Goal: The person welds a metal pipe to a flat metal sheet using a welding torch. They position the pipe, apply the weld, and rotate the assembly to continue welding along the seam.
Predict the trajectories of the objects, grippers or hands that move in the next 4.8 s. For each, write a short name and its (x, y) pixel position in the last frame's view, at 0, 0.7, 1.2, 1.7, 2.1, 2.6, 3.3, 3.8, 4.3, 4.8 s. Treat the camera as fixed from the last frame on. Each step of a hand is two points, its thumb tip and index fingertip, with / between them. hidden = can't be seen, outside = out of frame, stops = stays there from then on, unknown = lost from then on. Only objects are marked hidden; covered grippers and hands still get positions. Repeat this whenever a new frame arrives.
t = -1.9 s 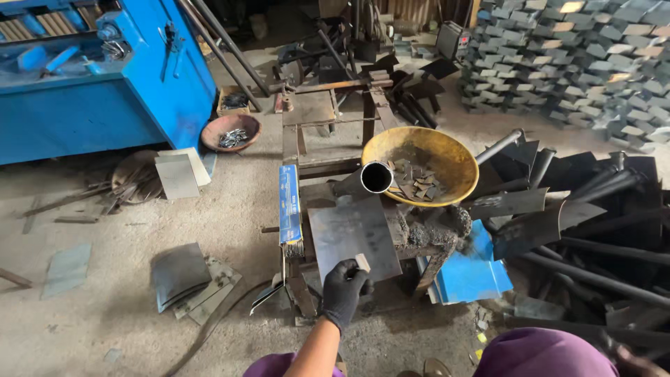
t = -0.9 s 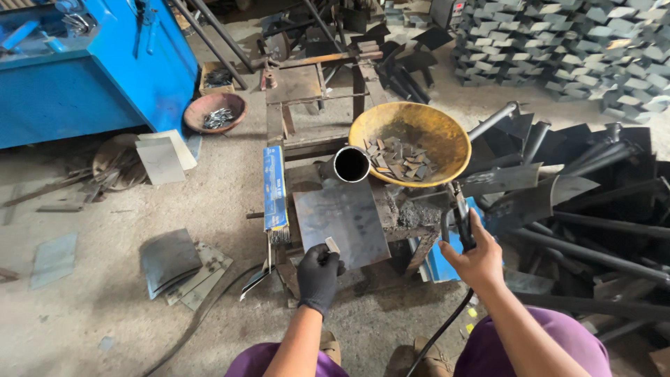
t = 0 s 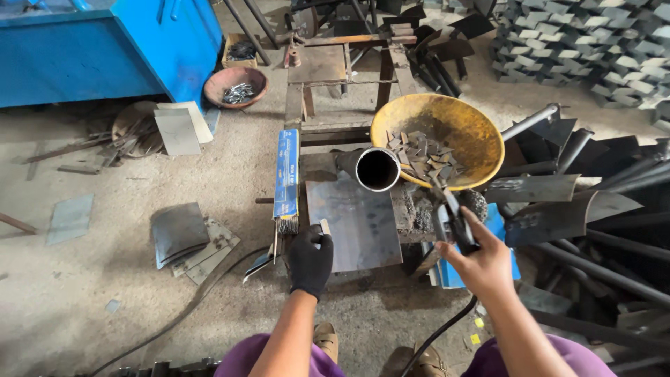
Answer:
welding electrode holder with cable: (453, 218) (441, 221) (443, 223) (443, 221) (553, 234) (456, 227) (449, 212) (444, 211) (441, 205) (436, 201)
small flat metal piece: (326, 226) (321, 224) (322, 224) (322, 222) (318, 220) (317, 222) (344, 176) hidden hidden hidden
left hand: (325, 236)/(322, 231) (321, 232)/(320, 233) (322, 233)/(319, 229) (323, 231)/(320, 229) (318, 229)/(316, 227) (320, 229)/(318, 228) (349, 187)/(346, 187) (348, 177)/(348, 180) (351, 177)/(349, 180) (344, 178)/(346, 180)
right hand: (441, 247)/(467, 211) (428, 243)/(448, 212) (430, 243)/(449, 214) (436, 241)/(454, 213) (546, 273)/(563, 228) (446, 252)/(469, 218) (456, 196)/(449, 202) (428, 212)/(414, 207) (421, 217)/(407, 213) (414, 213)/(402, 212)

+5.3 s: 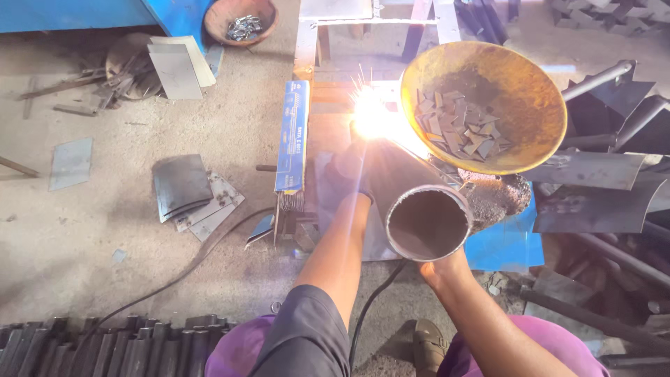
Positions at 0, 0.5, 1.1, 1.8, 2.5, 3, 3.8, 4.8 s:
welding electrode holder with cable: (466, 193) (460, 212) (446, 217) (440, 219) (438, 218) (459, 211) (478, 186) (453, 187)
steel pipe: (396, 178) (396, 178) (396, 178) (396, 178) (396, 178) (396, 178) (394, 156) (420, 161)
flat steel sheet: (375, 223) (375, 223) (375, 223) (375, 223) (375, 223) (375, 223) (385, 227) (405, 206)
left hand: (356, 151)/(357, 155) (368, 153)/(367, 155) (380, 160)/(376, 158) (381, 164)/(376, 157) (384, 168)/(377, 157) (386, 173)/(378, 159) (367, 165)/(347, 127) (399, 159)/(401, 128)
right hand: (438, 210)/(426, 203) (443, 214)/(430, 206) (434, 212)/(419, 213) (432, 215)/(423, 219) (432, 212)/(426, 217) (451, 203)/(443, 210) (443, 202)/(487, 168) (423, 208)/(467, 171)

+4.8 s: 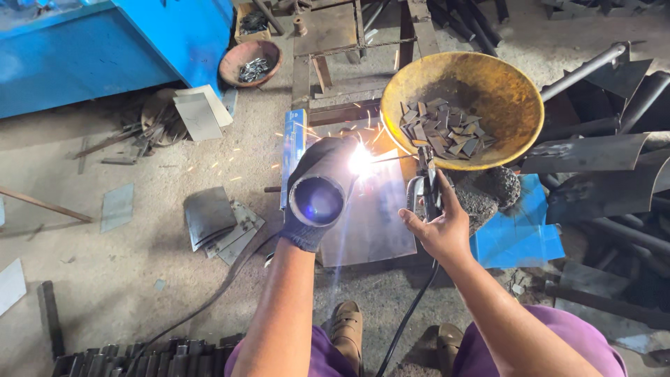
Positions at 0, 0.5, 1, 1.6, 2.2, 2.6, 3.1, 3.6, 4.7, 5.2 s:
welding electrode holder with cable: (427, 188) (426, 190) (428, 190) (428, 187) (426, 187) (424, 187) (425, 188) (425, 188) (435, 204) (427, 207)
steel pipe: (331, 174) (328, 175) (326, 175) (323, 175) stops
left hand: (357, 172)/(352, 146) (358, 171)/(355, 140) (356, 170)/(353, 140) (349, 162)/(351, 150) (357, 171)/(359, 141) (353, 150)/(353, 150) (355, 143)/(348, 157) (352, 158)/(349, 159) (356, 174)/(336, 150) (358, 175)/(342, 150)
right hand: (402, 213)/(439, 172) (401, 215)/(438, 172) (403, 214)/(438, 172) (403, 213)/(438, 172) (401, 213)/(436, 171) (400, 214)/(431, 171) (400, 214)/(433, 172) (399, 216)/(432, 174) (434, 188)/(433, 192) (427, 189)/(427, 197)

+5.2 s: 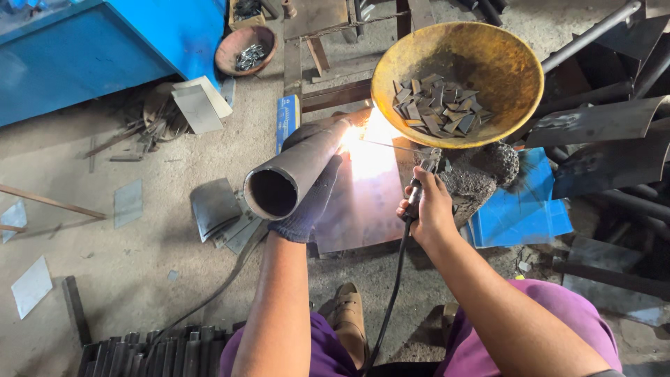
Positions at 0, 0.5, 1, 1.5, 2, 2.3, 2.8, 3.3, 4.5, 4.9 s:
welding electrode holder with cable: (420, 188) (417, 190) (436, 179) (366, 217) (311, 220) stops
steel pipe: (303, 162) (301, 162) (335, 154) (429, 111) (453, 98) (447, 96) (439, 94) (436, 100) (429, 114) (427, 111)
flat steel sheet: (361, 195) (361, 194) (358, 204) (356, 202) (348, 190) (340, 192) (337, 191) (338, 192) (338, 193) (333, 194)
small flat metal piece: hidden hidden hidden (341, 147) (324, 152) hidden hidden hidden hidden hidden
left hand: (342, 160)/(324, 135) (339, 160)/(328, 135) (333, 173)/(317, 146) (342, 244)/(332, 248) (340, 251)/(332, 249) (335, 253)/(326, 249) (334, 252)/(327, 249) (333, 249)/(322, 252) (332, 248)/(322, 252) (327, 248)/(317, 255)
right hand: (419, 170)/(420, 178) (419, 171)/(417, 181) (435, 174)/(441, 152) (378, 235)/(375, 208) (323, 238)/(315, 218) (321, 230)/(314, 211) (323, 229)/(318, 209) stops

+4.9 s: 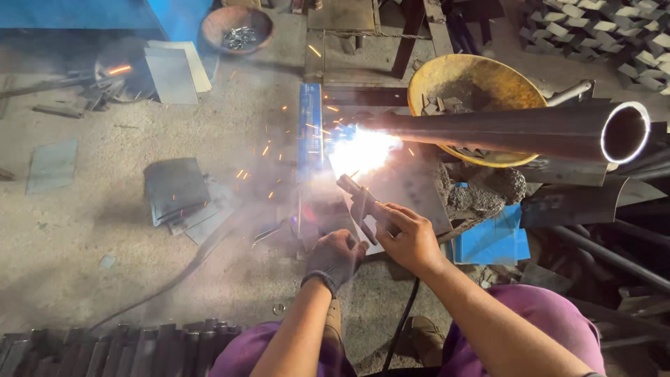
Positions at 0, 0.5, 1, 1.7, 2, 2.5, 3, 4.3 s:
welding electrode holder with cable: (368, 205) (369, 206) (369, 206) (367, 207) (366, 207) (368, 203) (417, 206) (613, 197)
steel pipe: (502, 130) (502, 129) (506, 126) (518, 123) (515, 122) (513, 121) (491, 120) (290, 116)
flat steel sheet: (392, 188) (392, 188) (391, 189) (390, 185) (388, 185) (386, 185) (390, 192) (459, 97)
left hand: (368, 242)/(350, 248) (365, 242)/(349, 248) (359, 243)/(346, 248) (355, 248)/(342, 251) (358, 246)/(341, 245) (356, 248)/(341, 252) (336, 241)/(325, 242) (297, 85)/(279, 85)
right hand: (380, 226)/(377, 203) (379, 226)/(378, 203) (379, 224)/(378, 202) (380, 226)/(372, 212) (377, 220)/(372, 204) (379, 217)/(375, 203) (432, 223)/(433, 195) (562, 231)/(636, 173)

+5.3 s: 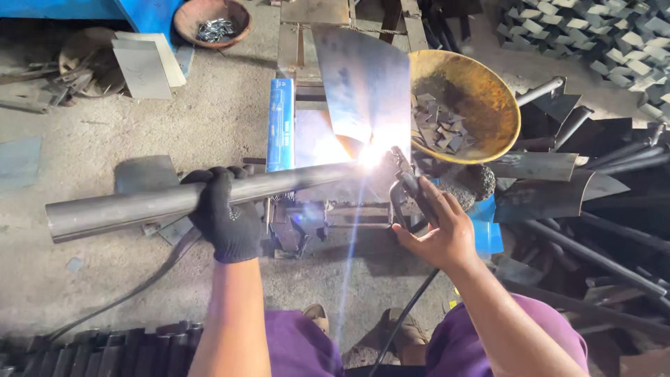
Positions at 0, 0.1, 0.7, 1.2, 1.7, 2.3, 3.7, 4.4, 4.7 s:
welding electrode holder with cable: (412, 191) (412, 190) (414, 192) (414, 192) (411, 192) (415, 205) (407, 215) (402, 217) (401, 220)
steel pipe: (209, 195) (209, 196) (216, 201) (218, 203) (225, 194) (238, 176) (260, 139) stops
flat steel sheet: (364, 89) (370, 91) (383, 91) (381, 91) (380, 89) (377, 82) (362, 73) (355, 75) (353, 76)
left hand: (230, 175)/(222, 176) (236, 177)/(233, 175) (249, 176)/(238, 175) (255, 172)/(245, 172) (264, 162)/(257, 165) (280, 143)/(272, 153) (308, 116)/(298, 125) stops
right hand: (398, 230)/(425, 177) (397, 229)/(424, 176) (400, 230)/(423, 179) (398, 229)/(416, 178) (399, 229)/(421, 178) (398, 234)/(426, 188) (394, 238)/(421, 206) (390, 240)/(415, 208) (390, 240)/(411, 210)

